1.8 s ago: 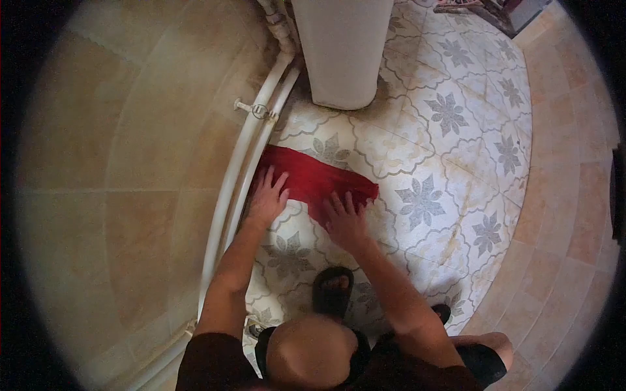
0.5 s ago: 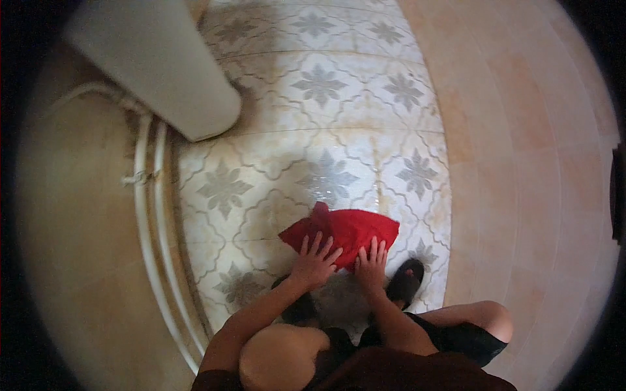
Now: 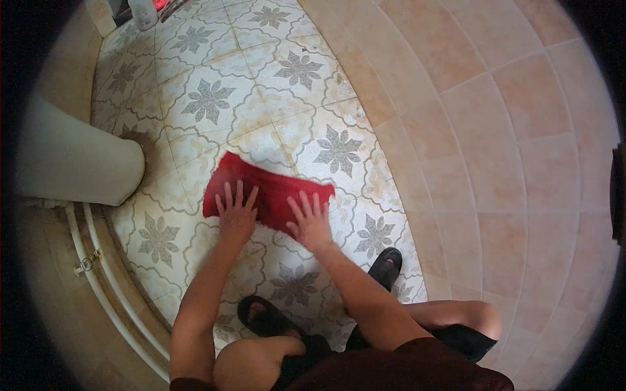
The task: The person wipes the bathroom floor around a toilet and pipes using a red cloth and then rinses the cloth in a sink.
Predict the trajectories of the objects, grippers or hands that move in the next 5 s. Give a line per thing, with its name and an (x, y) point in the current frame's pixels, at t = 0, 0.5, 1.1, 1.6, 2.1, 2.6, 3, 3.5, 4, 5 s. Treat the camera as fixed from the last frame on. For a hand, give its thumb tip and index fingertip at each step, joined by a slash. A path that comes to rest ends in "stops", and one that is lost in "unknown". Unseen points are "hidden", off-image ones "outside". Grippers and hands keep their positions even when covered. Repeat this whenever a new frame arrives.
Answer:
red cloth: (269, 195) (334, 239) (362, 191) (282, 260) (267, 181) (242, 226) (223, 237) (209, 270) (220, 340) (310, 259)
left hand: (257, 212)/(257, 189) (306, 262)/(324, 253) (342, 217)/(357, 205) (267, 289)/(274, 279) (249, 218)/(257, 198) (231, 259)/(232, 240) (211, 273)/(205, 254) (218, 280)/(198, 270) (233, 346)/(217, 357) (305, 281)/(312, 260)
right hand: (288, 225)/(292, 199) (328, 265)/(345, 249) (365, 221)/(383, 207) (289, 277)/(290, 264) (287, 226)/(281, 202) (267, 249)/(253, 230) (261, 271)/(247, 251) (237, 293)/(224, 281) (252, 337)/(237, 335) (326, 280)/(331, 272)

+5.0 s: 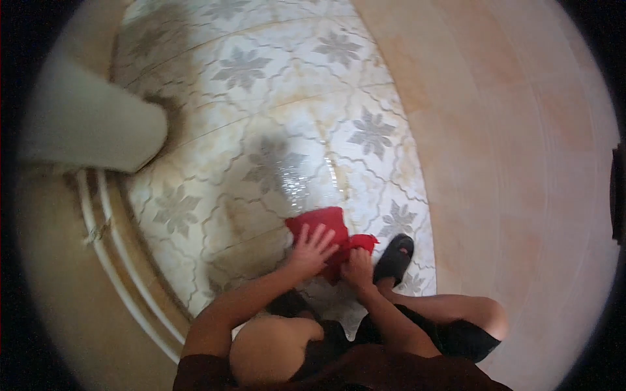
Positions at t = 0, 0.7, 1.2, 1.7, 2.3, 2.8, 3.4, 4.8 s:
red cloth: (331, 240) (279, 177) (394, 218) (408, 224) (352, 251) (357, 190) hidden (272, 320)
left hand: (324, 262)/(333, 241) (273, 198)/(275, 161) (385, 245)/(395, 229) (393, 230)/(401, 218) (333, 268)/(345, 263) (326, 209)/(340, 192) (318, 294)/(318, 285) (290, 336)/(274, 331)
right hand: (344, 263)/(350, 255) (299, 202)/(300, 179) (399, 247)/(414, 243) (406, 229)/(414, 239) (346, 272)/(354, 266) (365, 218)/(375, 194) unknown

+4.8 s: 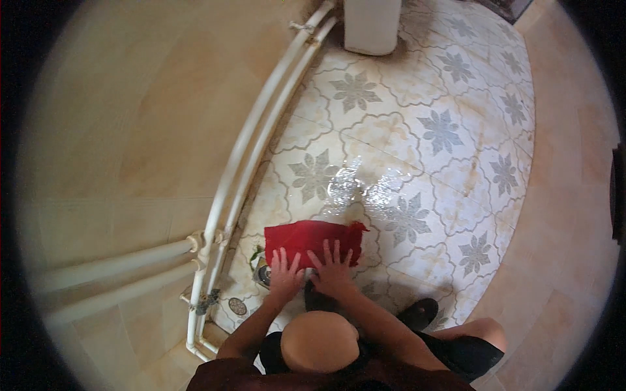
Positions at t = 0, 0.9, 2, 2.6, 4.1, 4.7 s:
red cloth: (313, 241) (262, 256) (268, 242) (370, 254) (423, 239) (423, 250)
left hand: (305, 271)/(301, 252) (260, 279)/(241, 269) (260, 261)/(242, 254) (364, 282)/(359, 267) (396, 255)/(419, 249) (397, 269)/(414, 259)
right hand: (313, 277)/(313, 250) (295, 280)/(284, 266) (296, 267)/(284, 250) (392, 264)/(399, 261) (415, 266)/(435, 258) (416, 262)/(439, 261)

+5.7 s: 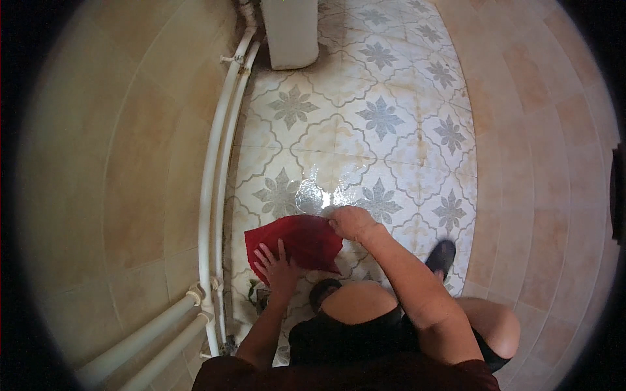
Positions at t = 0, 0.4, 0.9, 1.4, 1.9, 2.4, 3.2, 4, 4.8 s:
red cloth: (295, 243) (296, 246) (271, 232) (265, 234) (263, 233) (311, 256) (308, 256) (272, 331) (254, 345)
left hand: (292, 259)/(278, 239) (296, 259)/(282, 242) (277, 250)/(259, 236) (318, 270)/(307, 263) (348, 285)/(336, 279) (277, 335)/(266, 338) (328, 274)/(315, 267) (278, 320)/(263, 324) (260, 348)/(249, 353)
right hand: (336, 224)/(336, 222) (320, 250)/(316, 249) (276, 228)/(267, 221) (276, 251)/(253, 233) (276, 246)/(253, 229) (338, 268)/(315, 267) (339, 271)/(321, 262) (275, 306)/(260, 315) (275, 333)/(259, 334)

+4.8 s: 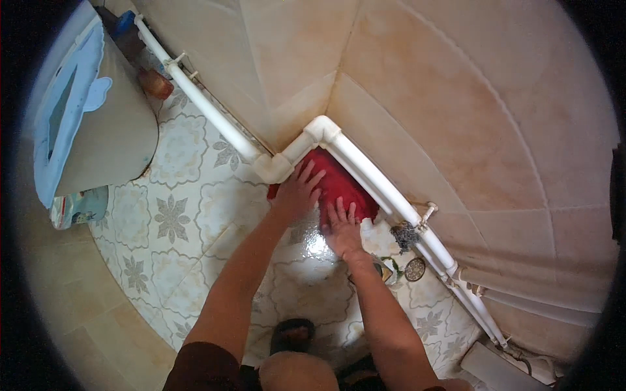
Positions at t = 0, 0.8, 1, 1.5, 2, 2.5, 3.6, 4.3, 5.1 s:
red cloth: (326, 188) (295, 252) (318, 225) (281, 275) (305, 238) (302, 234) (293, 296) (232, 359) (205, 313)
left hand: (319, 192)/(322, 173) (306, 276)/(312, 256) (320, 257)/(324, 238) (281, 304)/(286, 289) (326, 266)/(315, 255) outside/(533, 387) (299, 303)/(296, 286) unknown
right hand: (325, 229)/(332, 204) (320, 286)/(320, 268) (330, 261)/(339, 241) (297, 306)/(303, 289) (328, 264)/(330, 243) (314, 264)/(316, 247) (304, 337)/(303, 317) (263, 370)/(253, 361) (252, 337)/(236, 326)

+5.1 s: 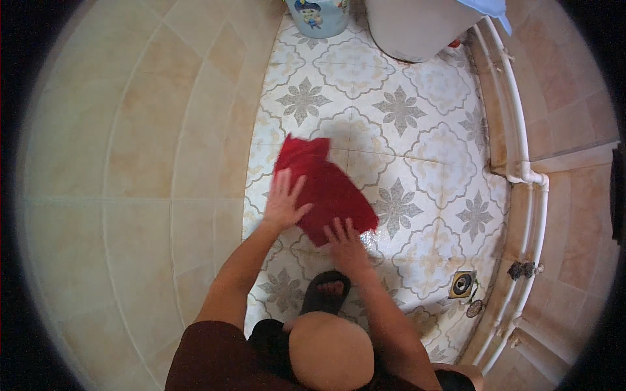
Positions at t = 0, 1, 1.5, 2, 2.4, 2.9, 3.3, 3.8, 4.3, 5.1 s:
red cloth: (323, 192) (396, 236) (284, 145) (391, 165) (389, 174) (389, 174) (389, 174) (396, 148) (397, 136) (420, 93)
left hand: (310, 206)/(302, 177) (393, 267)/(408, 249) (298, 162)/(287, 140) (405, 207)/(413, 183) (411, 225)/(410, 216) unknown
right hand: (331, 249)/(328, 228) (391, 273)/(411, 267) (344, 242)/(347, 224) (421, 295)/(417, 285) (395, 326)/(394, 324) (386, 266)/(393, 269) (375, 241)/(375, 230) (388, 173)/(388, 150) (390, 182)/(388, 159) (415, 107)/(421, 91)

